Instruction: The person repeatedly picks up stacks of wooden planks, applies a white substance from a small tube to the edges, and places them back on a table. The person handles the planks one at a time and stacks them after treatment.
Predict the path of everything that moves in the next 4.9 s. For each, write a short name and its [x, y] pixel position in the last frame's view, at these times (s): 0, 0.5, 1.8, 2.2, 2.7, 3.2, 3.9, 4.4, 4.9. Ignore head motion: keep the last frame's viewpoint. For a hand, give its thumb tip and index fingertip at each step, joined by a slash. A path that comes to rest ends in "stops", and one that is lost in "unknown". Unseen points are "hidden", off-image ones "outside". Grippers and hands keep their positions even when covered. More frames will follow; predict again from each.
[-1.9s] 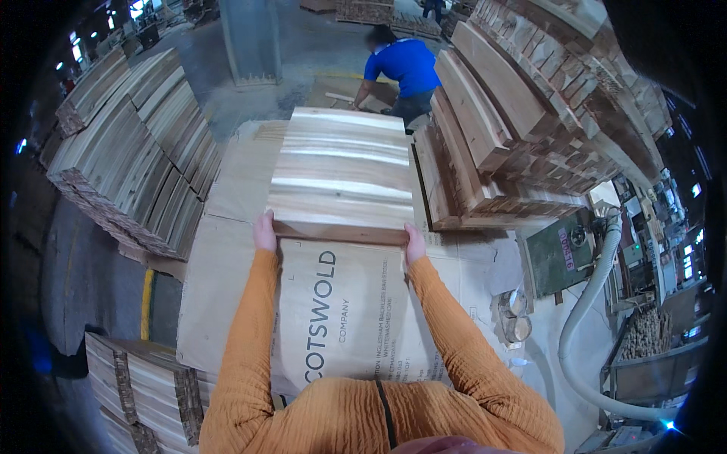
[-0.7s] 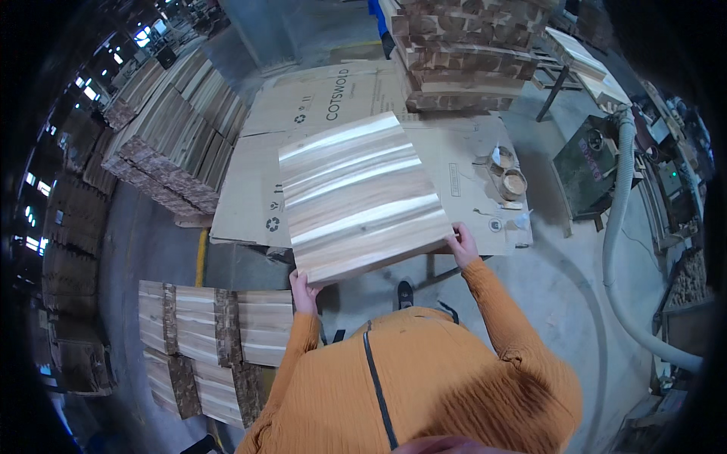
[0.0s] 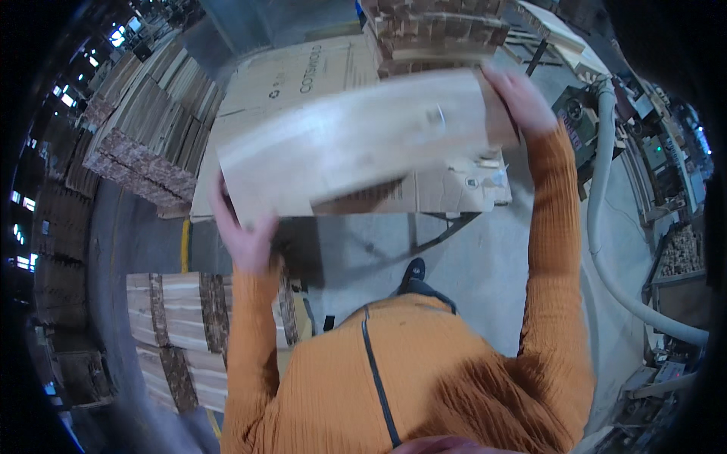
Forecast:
stack of wooden planks: [363, 142] [350, 86] [353, 89] [358, 92] [336, 105] [336, 115] [343, 114] [338, 112] [345, 110]
left hand: [272, 209]/[224, 165] [220, 86]/[217, 65] [215, 120]/[218, 87] [228, 137]/[225, 95] [241, 147]/[232, 100] [244, 142]/[232, 99] stops
right hand: [488, 68]/[487, 83] [416, 3]/[420, 13] [492, 139]/[491, 135] [500, 43]/[500, 44] [415, 42]/[415, 39] [416, 30]/[412, 15] [417, 34]/[409, 17] [409, 32]/[405, 17] [454, 2]/outside

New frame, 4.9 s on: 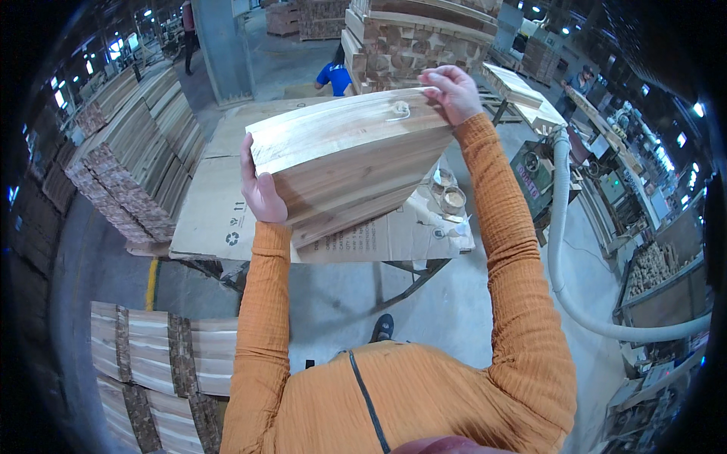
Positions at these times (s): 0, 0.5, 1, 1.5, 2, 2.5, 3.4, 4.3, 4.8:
stack of wooden planks: [346, 161] [353, 162] [362, 156] [355, 160] [347, 160] [349, 161] [346, 160] hidden hidden
small white glue bottle: hidden hidden [462, 224] [499, 81] [430, 67] [422, 78] stops
right hand: [433, 76]/[434, 72] [498, 222]/[496, 220] [456, 226]/[463, 225] [503, 88]/[497, 89] [442, 54]/[438, 62] [424, 59]/[428, 67] [421, 60]/[424, 70] stops

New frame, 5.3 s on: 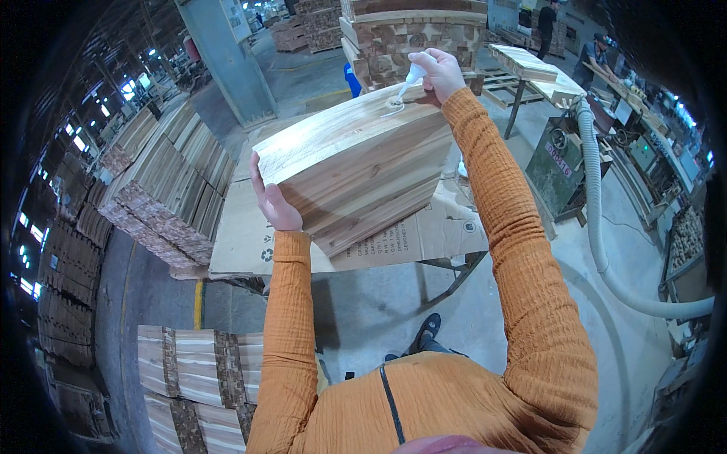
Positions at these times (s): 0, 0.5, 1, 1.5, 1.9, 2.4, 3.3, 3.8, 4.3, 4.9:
stack of wooden planks: [352, 167] [352, 167] [353, 167] [356, 168] [357, 170] [356, 167] [355, 165] [353, 157] [363, 152] [352, 155]
small white glue bottle: [415, 74] [415, 73] [416, 69] [418, 51] [425, 47] [420, 52] [412, 60] stops
right hand: [411, 55]/[414, 63] [410, 56]/[415, 61] [415, 51]/[419, 59] [420, 47]/[424, 51] [422, 52]/[425, 47] [416, 53]/[418, 49] [405, 58]/[404, 53] stops

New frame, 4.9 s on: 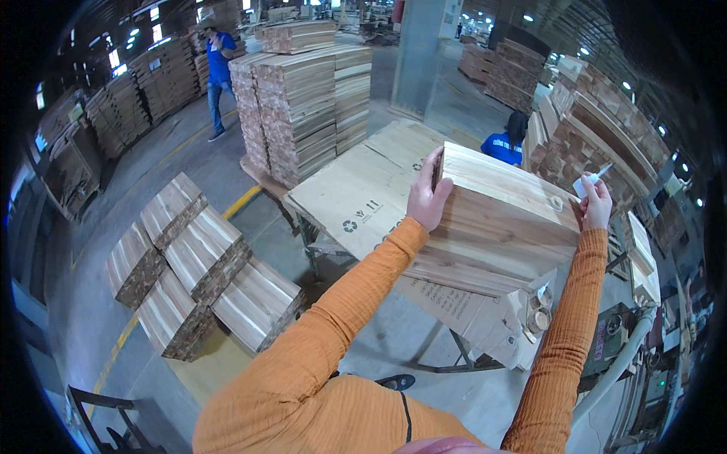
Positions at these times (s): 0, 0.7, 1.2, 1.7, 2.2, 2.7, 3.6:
stack of wooden planks: [500, 220] [494, 223] [481, 220] [494, 231] [497, 228] [489, 227] [496, 230]
small white glue bottle: [587, 183] [586, 183] [574, 169] [582, 178] [578, 174] [565, 173] [562, 184]
left hand: [450, 178]/[441, 148] [447, 158]/[441, 140] [453, 134]/[440, 136] [481, 149]/[469, 151] [481, 147]/[471, 145] [471, 139]/[458, 136] [478, 143]/[463, 139]
right hand: [586, 176]/[586, 173] [584, 172]/[583, 171] [572, 160]/[570, 158] [581, 169]/[579, 168] [575, 168]/[576, 165] [561, 170]/[562, 166] [557, 183]/[559, 178]

